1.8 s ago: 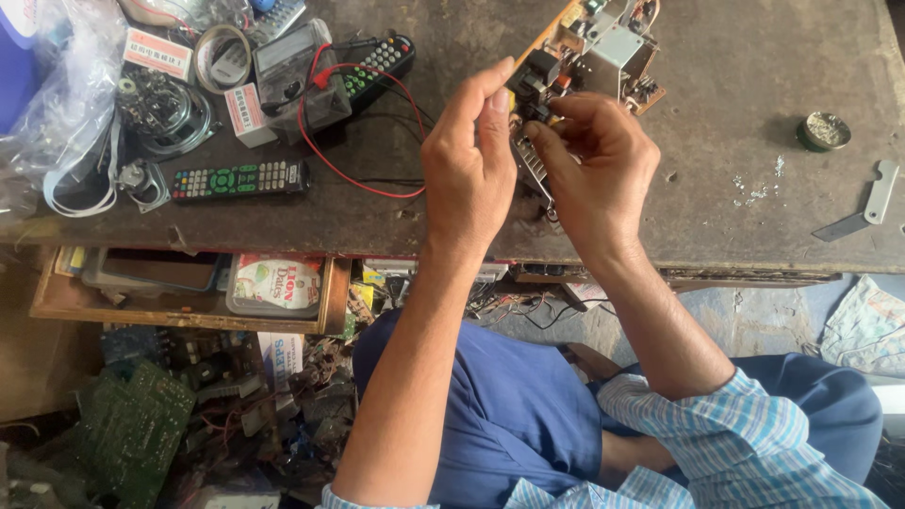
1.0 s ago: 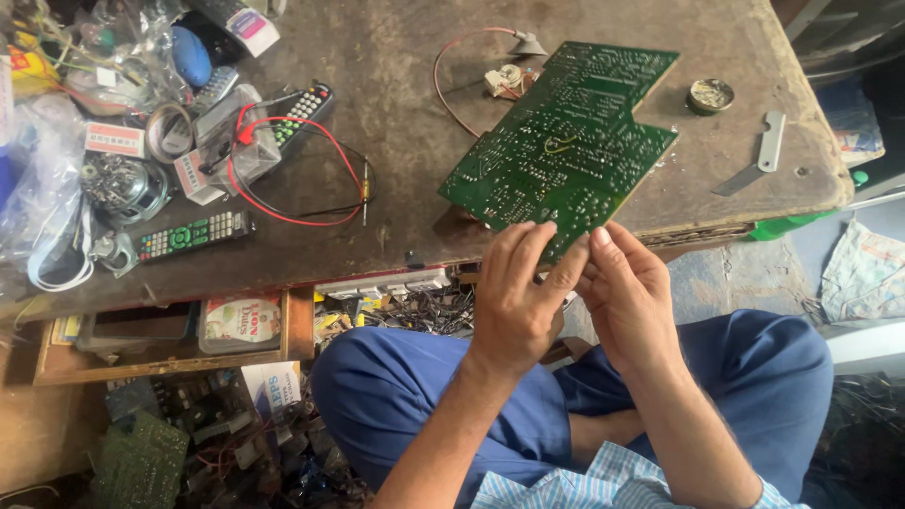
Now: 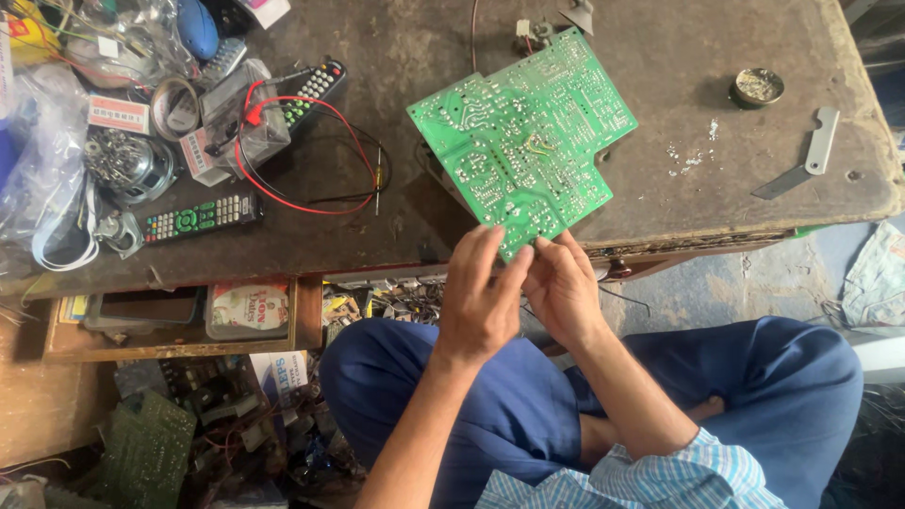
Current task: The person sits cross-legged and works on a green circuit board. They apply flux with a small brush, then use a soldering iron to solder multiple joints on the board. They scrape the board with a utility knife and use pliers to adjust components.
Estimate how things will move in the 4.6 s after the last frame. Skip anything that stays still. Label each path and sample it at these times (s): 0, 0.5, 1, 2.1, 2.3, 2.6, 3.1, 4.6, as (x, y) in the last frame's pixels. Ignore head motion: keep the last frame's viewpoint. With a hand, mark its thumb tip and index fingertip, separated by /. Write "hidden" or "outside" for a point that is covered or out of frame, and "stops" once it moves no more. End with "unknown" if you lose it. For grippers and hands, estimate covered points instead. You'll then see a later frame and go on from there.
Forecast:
green circuit board: (523, 139) (530, 140) (525, 143) (607, 112) (625, 111) (624, 112) (605, 109) (524, 112)
small thin screwdriver with yellow grip: (378, 180) (378, 180) (378, 180) (426, 175) (431, 174) (429, 181) (394, 124) outside
left hand: (513, 271)/(519, 242) (500, 235)/(485, 205) (494, 233)/(478, 203) (577, 228)/(553, 192) (596, 235)/(568, 199) (594, 235)/(569, 200) (569, 219)/(546, 186) (486, 193)/(478, 157)
right hand: (543, 241)/(533, 213) (546, 250)/(538, 215) (543, 249)/(532, 221) (434, 164)/(436, 162) (444, 168)/(450, 164) (453, 175)/(458, 171) (416, 132)/(417, 128) outside

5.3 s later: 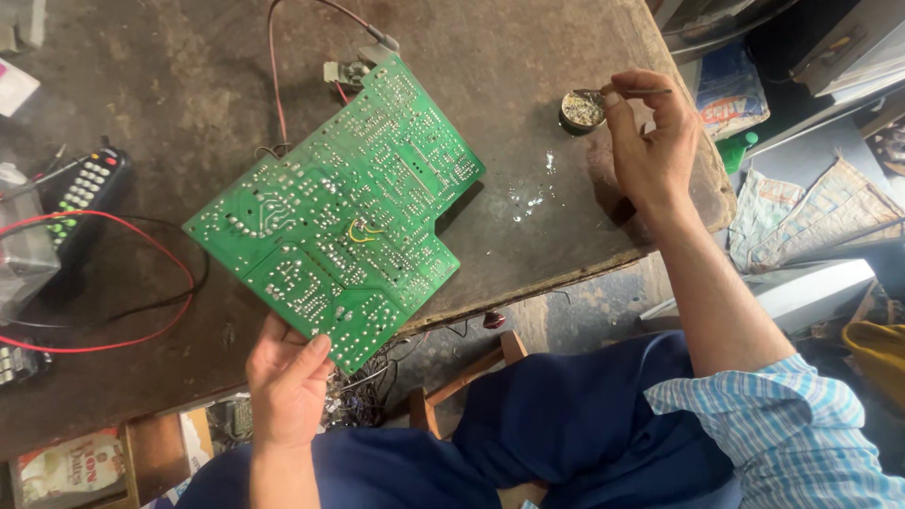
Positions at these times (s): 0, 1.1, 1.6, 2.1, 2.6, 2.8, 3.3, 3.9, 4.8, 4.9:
green circuit board: (346, 212) (324, 222) (313, 225) (327, 220) (372, 189) (382, 188) stops
small thin screwdriver with yellow grip: (611, 93) (601, 103) (605, 103) (637, 86) (470, 266) (441, 288) (442, 272) (446, 272) (427, 296) (427, 297)
left hand: (322, 336)/(312, 290) (305, 361)/(289, 305) (295, 364)/(281, 311) (313, 358)/(295, 301) (351, 310)/(315, 250) (358, 301)/(320, 239) stops
right hand: (612, 94)/(620, 81) (604, 107)/(606, 91) (606, 103)/(610, 96) (644, 89)/(654, 84) (481, 280)/(494, 267) (451, 299)/(447, 277) (450, 276)/(448, 266) (454, 276)/(451, 267) (432, 308)/(436, 296) (434, 308)/(436, 297)

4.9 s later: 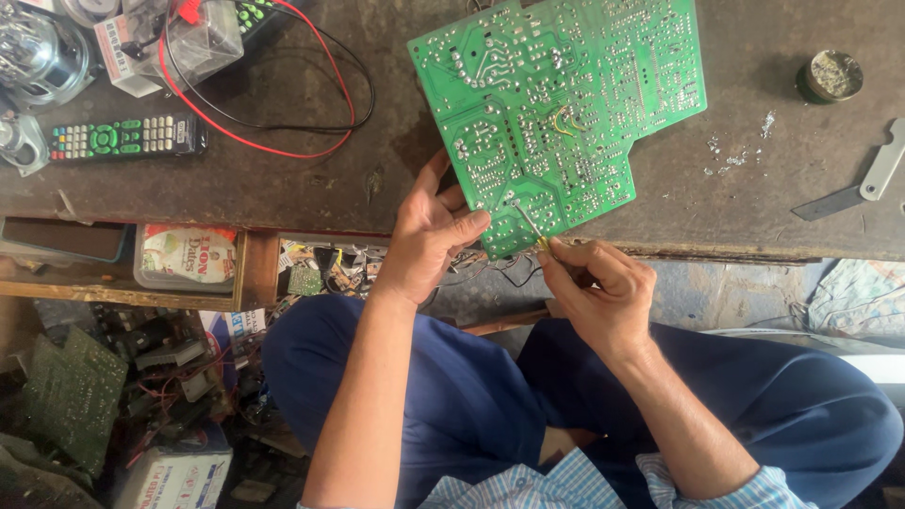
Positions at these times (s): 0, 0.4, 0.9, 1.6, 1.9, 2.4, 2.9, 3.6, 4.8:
green circuit board: (554, 109) (552, 108) (539, 115) (532, 118) (532, 118) (540, 113) (551, 106) stops
small thin screwdriver with yellow grip: (543, 243) (538, 250) outside (849, 92) (844, 92) (790, 120) (567, 223) (554, 208) (549, 232)
left hand: (487, 214)/(461, 138) (485, 214)/(460, 137) (473, 225)/(458, 150) (465, 227)/(451, 156) (464, 228)/(452, 156) (470, 218)/(453, 146) (482, 209)/(459, 138) stops
right hand: (546, 257)/(553, 247) (538, 266)/(543, 254) outside (866, 100)/(871, 79) (858, 98)/(858, 88) (800, 138)/(799, 133) (572, 230)/(580, 220) (563, 215)/(567, 202) (551, 248)/(555, 236)

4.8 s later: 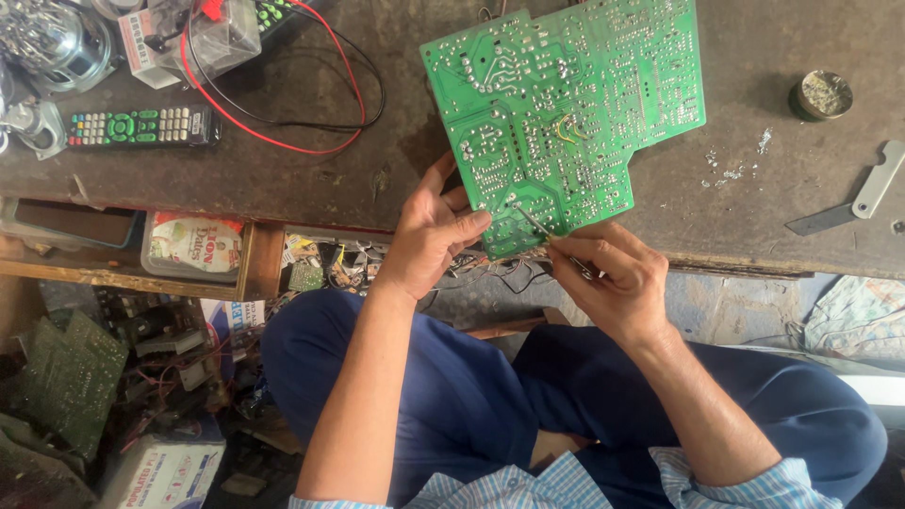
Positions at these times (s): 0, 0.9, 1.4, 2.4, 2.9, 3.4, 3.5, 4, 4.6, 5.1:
green circuit board: (560, 116) (562, 114) (578, 103) (575, 111) (565, 109) (565, 103) (564, 102) (547, 109) (531, 117) (534, 117)
small thin screwdriver with yellow grip: (553, 239) (554, 239) (430, 174) (287, 71) stops
yellow-handled soldering iron: hidden hidden hidden hidden hidden (659, 377) (682, 367) outside outside (884, 290)
left hand: (488, 214)/(468, 143) (489, 214)/(469, 141) (496, 209)/(490, 174) (501, 212)/(483, 142) (491, 208)/(477, 138) (489, 204)/(473, 134) (488, 202)/(473, 135) (473, 209)/(464, 142) (462, 219)/(455, 152) (464, 219)/(455, 153)
right hand: (554, 254)/(558, 243) (561, 252)/(564, 236) (429, 187)/(428, 161) (607, 207)/(647, 214) (561, 224)/(547, 246) (654, 388)/(618, 376) (672, 396)/(641, 366) outside outside outside/(898, 283)

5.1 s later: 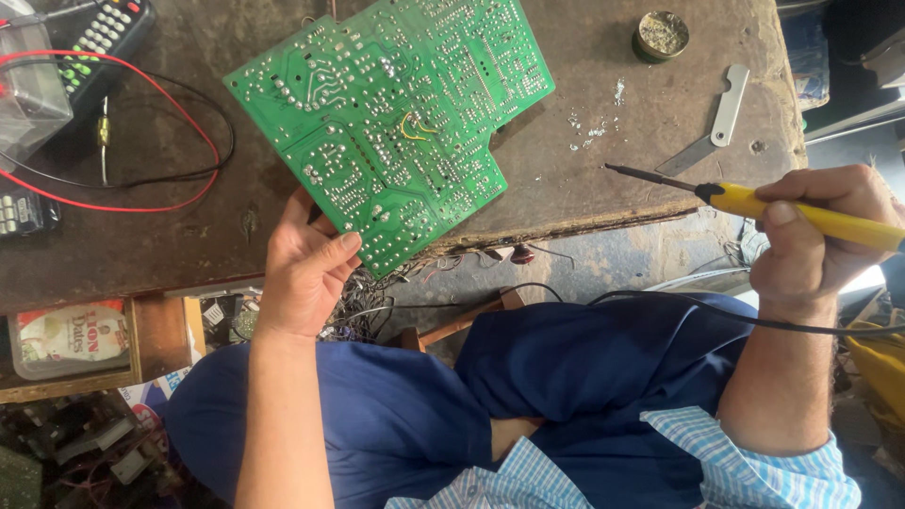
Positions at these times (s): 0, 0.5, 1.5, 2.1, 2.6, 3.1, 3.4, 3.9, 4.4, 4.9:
green circuit board: (400, 116) (400, 114) (401, 114) (401, 114) (400, 113) (399, 115) (399, 115) (408, 104) (426, 99) (427, 101)
yellow-handled soldering iron: (764, 206) (761, 198) (731, 188) (735, 177) (747, 179) (745, 183) (743, 183) (765, 169) (579, 216) (573, 207)
left hand: (355, 236)/(334, 170) (356, 236)/(335, 167) (358, 237)/(336, 166) (358, 236)/(337, 168) (357, 236)/(335, 167) (355, 236)/(334, 168) (356, 236)/(334, 165) (362, 227)/(338, 159) (380, 215)/(349, 147) (380, 215)/(350, 147)
right hand: (781, 199)/(775, 197) (773, 194)/(766, 189) (739, 193)/(737, 182) (747, 180)/(743, 171) (760, 183)/(756, 177) (755, 187)/(751, 178) (757, 185)/(754, 176) (818, 179)/(791, 170) (614, 215)/(600, 206) (606, 206)/(590, 198)

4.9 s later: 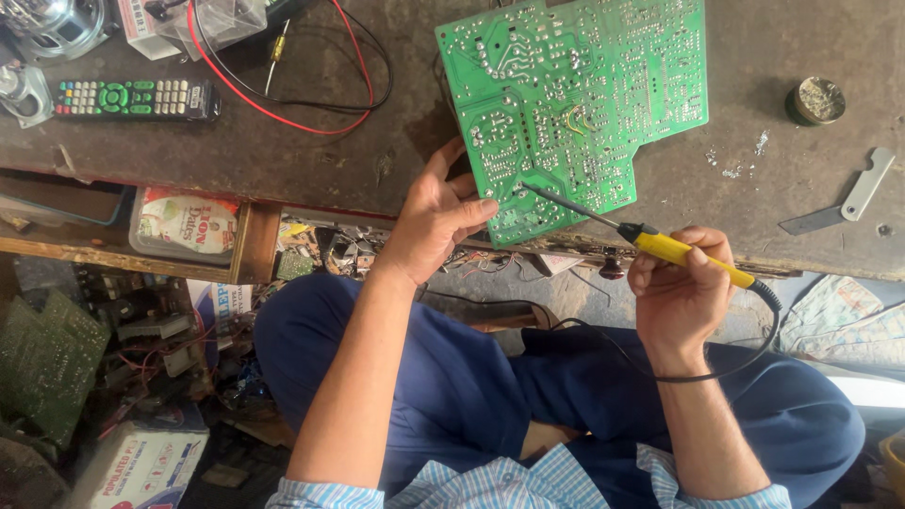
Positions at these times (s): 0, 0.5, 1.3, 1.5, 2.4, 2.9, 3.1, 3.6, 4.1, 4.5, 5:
yellow-handled soldering iron: (665, 247) (655, 250) (645, 271) (635, 287) (575, 321) (597, 320) (600, 319) (588, 317) (588, 316) (592, 314) (652, 300)
right hand: (701, 254)/(685, 243) (688, 252)/(673, 240) (673, 280)/(667, 268) (663, 298)/(657, 289) (566, 335)/(582, 317) (596, 331)/(612, 320) (600, 332)/(615, 321) (583, 328)/(597, 318) (582, 329)/(598, 319) (589, 324)/(603, 316) (670, 314)/(671, 302)

